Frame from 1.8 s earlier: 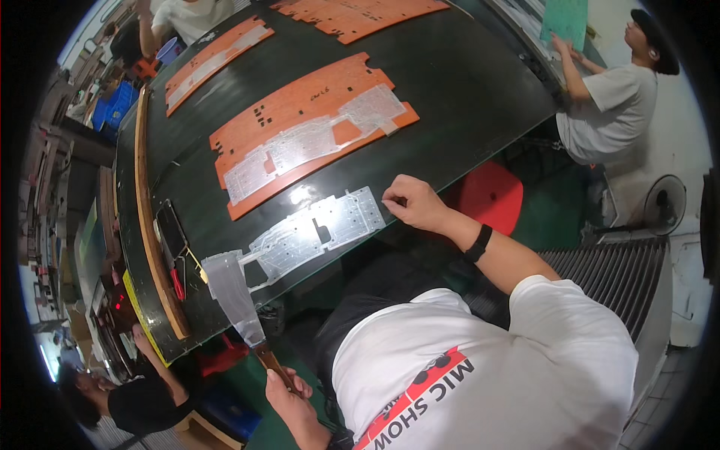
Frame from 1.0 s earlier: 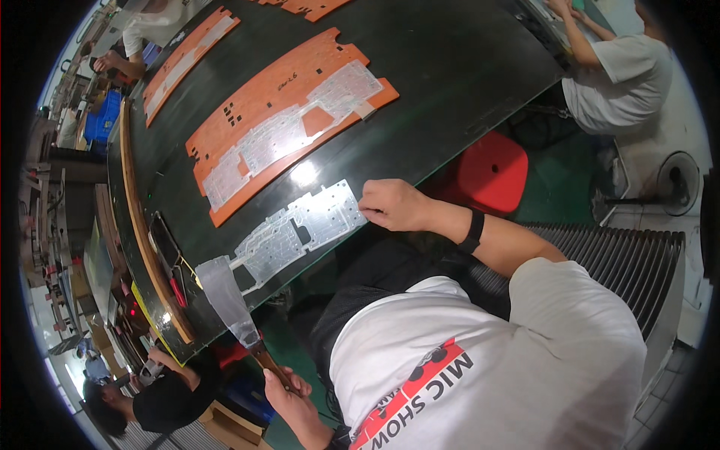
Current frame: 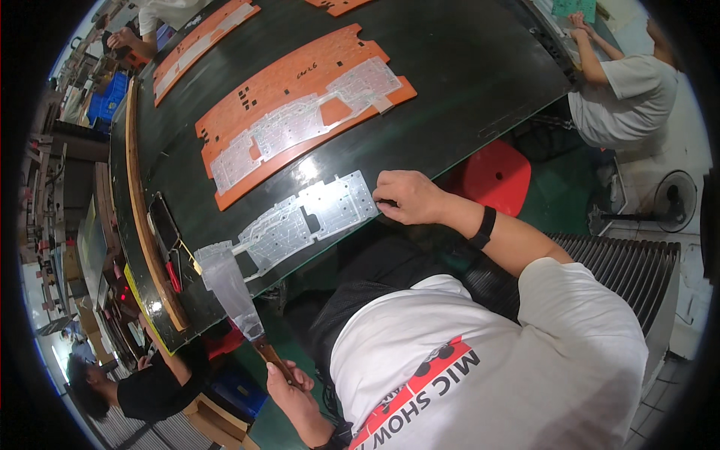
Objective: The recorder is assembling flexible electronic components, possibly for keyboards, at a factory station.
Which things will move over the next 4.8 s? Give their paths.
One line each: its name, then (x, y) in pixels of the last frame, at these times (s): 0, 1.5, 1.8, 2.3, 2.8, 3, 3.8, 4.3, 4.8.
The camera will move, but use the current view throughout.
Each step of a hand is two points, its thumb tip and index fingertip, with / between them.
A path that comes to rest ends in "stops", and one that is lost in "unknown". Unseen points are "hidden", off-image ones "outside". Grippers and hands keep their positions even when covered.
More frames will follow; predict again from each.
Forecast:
wooden-handled metal scraper: (242, 312) (245, 310) (245, 310) (245, 309) (237, 317) (234, 332) (233, 359) (195, 330) (214, 231)
left hand: (263, 365)/(288, 365) (266, 362)/(291, 364) (265, 363)/(290, 364) (265, 362)/(292, 363) (262, 367)/(286, 366) (260, 373)/(282, 370) (262, 382)/(279, 377) (234, 363)/(253, 360) (264, 262)/(291, 238)
right hand: (384, 205)/(384, 202) (378, 209)/(380, 206) (378, 209)/(378, 205) (384, 204)/(382, 199) (378, 179)/(385, 182) (328, 187)/(338, 190) (143, 163)/(148, 159) (105, 165)/(106, 153) unknown

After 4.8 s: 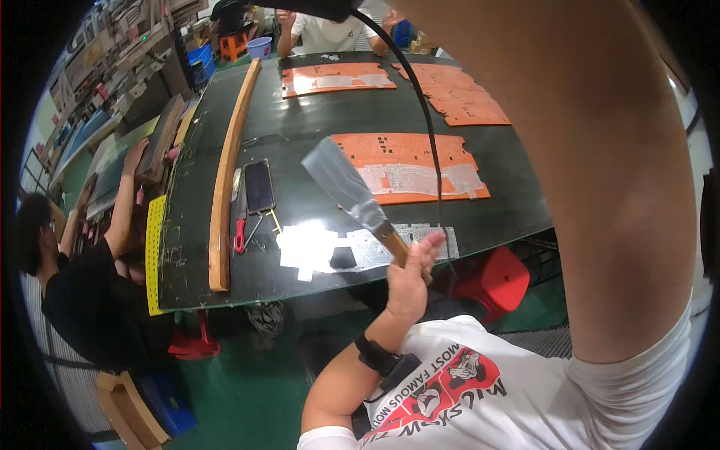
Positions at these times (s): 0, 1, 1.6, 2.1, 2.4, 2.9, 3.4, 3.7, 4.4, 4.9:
wooden-handled metal scraper: (364, 207) (287, 315) (294, 312) (284, 318) (285, 317) (285, 317) (293, 310) (323, 292) (405, 225) (401, 263)
left hand: (409, 244)/(429, 238) (340, 340)/(360, 351) (345, 341)/(359, 351) (342, 345)/(353, 356) (342, 344)/(354, 356) (340, 343)/(354, 357) (354, 338)/(363, 350) (379, 329)/(391, 344) (435, 283)/(439, 294) (430, 320)/(435, 335)
right hand: (306, 1)/outside (356, 107)/(359, 106) (377, 158)/(374, 154) (352, 164)/(344, 162) (350, 164)/(345, 165) (350, 164)/(349, 164) (342, 160)/(342, 161) (351, 192)/(350, 186) (579, 137)/(564, 121) (509, 194)/(512, 188)

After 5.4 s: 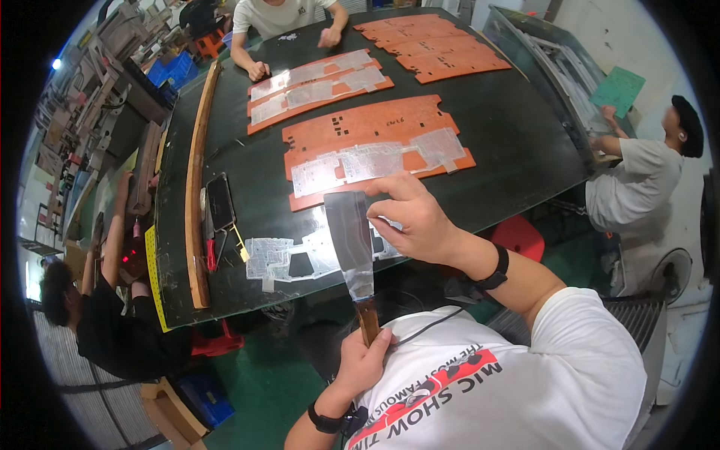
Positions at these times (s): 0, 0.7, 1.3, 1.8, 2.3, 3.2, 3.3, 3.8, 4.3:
wooden-handled metal scraper: (358, 268) (361, 265) (362, 265) (361, 266) (361, 267) (372, 262) (375, 262) (367, 268) (368, 269)
left hand: (386, 330)/(390, 339) (390, 330)/(389, 339) (389, 330)/(388, 339) (390, 330)/(388, 339) (389, 330)/(388, 339) (396, 321)/(397, 332) stops
right hand: (378, 221)/(377, 216) (369, 218)/(369, 213) (368, 220)/(369, 215) (369, 221)/(368, 215) (370, 219)/(371, 214) (433, 234)/(435, 231) (429, 241)/(431, 238) (421, 249)/(422, 245) (423, 250)/(425, 248)

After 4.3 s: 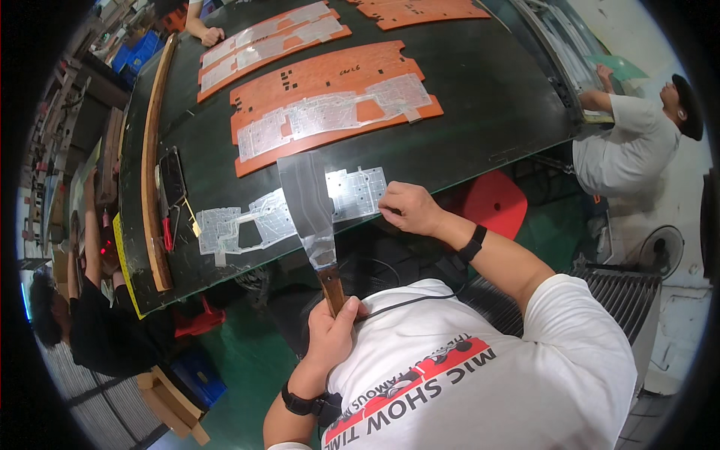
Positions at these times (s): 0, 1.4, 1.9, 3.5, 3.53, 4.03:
wooden-handled metal scraper: (317, 235) (304, 233) (296, 236) (288, 232) (288, 233) (271, 244)
left hand: (352, 299)/(361, 309) (343, 298)/(353, 307) (336, 295)/(338, 311) (329, 290)/(334, 306) (329, 291)/(333, 307) (317, 302)/(329, 310)
right hand: (385, 211)/(386, 208) (407, 169)/(409, 168) (402, 160)/(402, 160) stops

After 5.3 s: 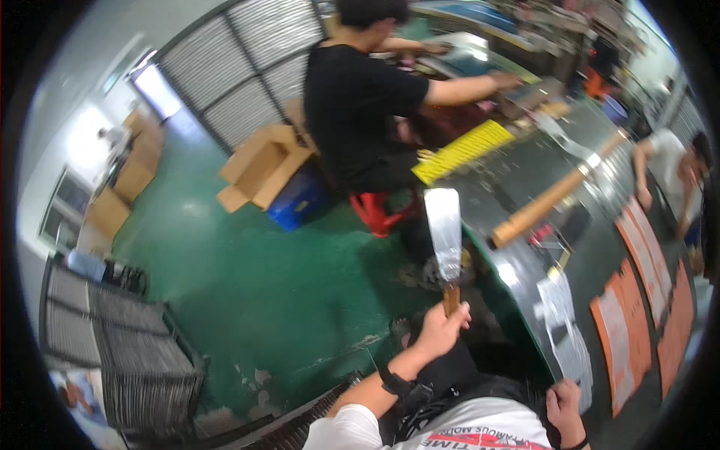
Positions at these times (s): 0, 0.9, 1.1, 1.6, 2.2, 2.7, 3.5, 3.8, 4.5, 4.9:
wooden-handled metal scraper: (448, 252) (243, 192) (238, 143) (285, 63) (346, 53) (352, 63) hidden hidden hidden hidden
left hand: (462, 305)/(464, 316) (263, 220)/(264, 230) (250, 166)/(250, 174) (287, 79)/(286, 83) (344, 58)/(345, 60) (349, 58)/(353, 66) (308, 171)/(305, 175) (351, 195)/(357, 191) (502, 300)/(508, 291) (513, 302)/(514, 293)
right hand: (550, 393)/(551, 396) (411, 231)/(410, 230) (383, 203)/(386, 204) (386, 227)/(391, 232) (322, 329)/(330, 329) (320, 328)/(319, 330) (318, 334)/(318, 337) (312, 344)/(306, 348) (483, 343)/(484, 352) (528, 385)/(529, 392)

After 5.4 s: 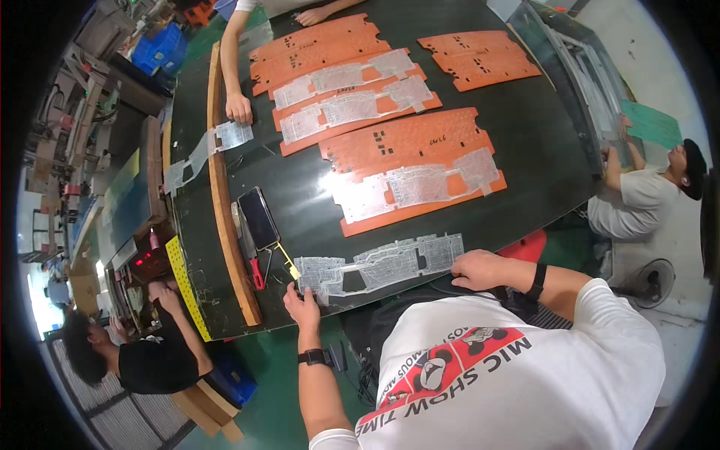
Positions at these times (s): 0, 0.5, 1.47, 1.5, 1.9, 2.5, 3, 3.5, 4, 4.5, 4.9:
translucent keyboard circuit film: (381, 267) (381, 267) (385, 259) (385, 257) (384, 254) (433, 273) (475, 282) (494, 221) (548, 143) (552, 134) (481, 166)
left hand: (307, 289)/(291, 283) (275, 271)/(278, 271) (281, 273)/(288, 275) (278, 275)/(284, 278) (273, 277)/(276, 280) (322, 287)/(321, 283) (464, 275)/(462, 269) (474, 265)/(473, 253) (448, 220)/(446, 215) (446, 211)/(447, 208) (378, 198)/(376, 198)
right hand: (455, 285)/(461, 278) (484, 300)/(488, 294) (388, 348)/(390, 336) (386, 351)/(388, 339) (406, 342)/(407, 331) (444, 311)/(443, 300) (484, 266)/(492, 256) (563, 231)/(572, 231) (705, 206)/(704, 234) unknown

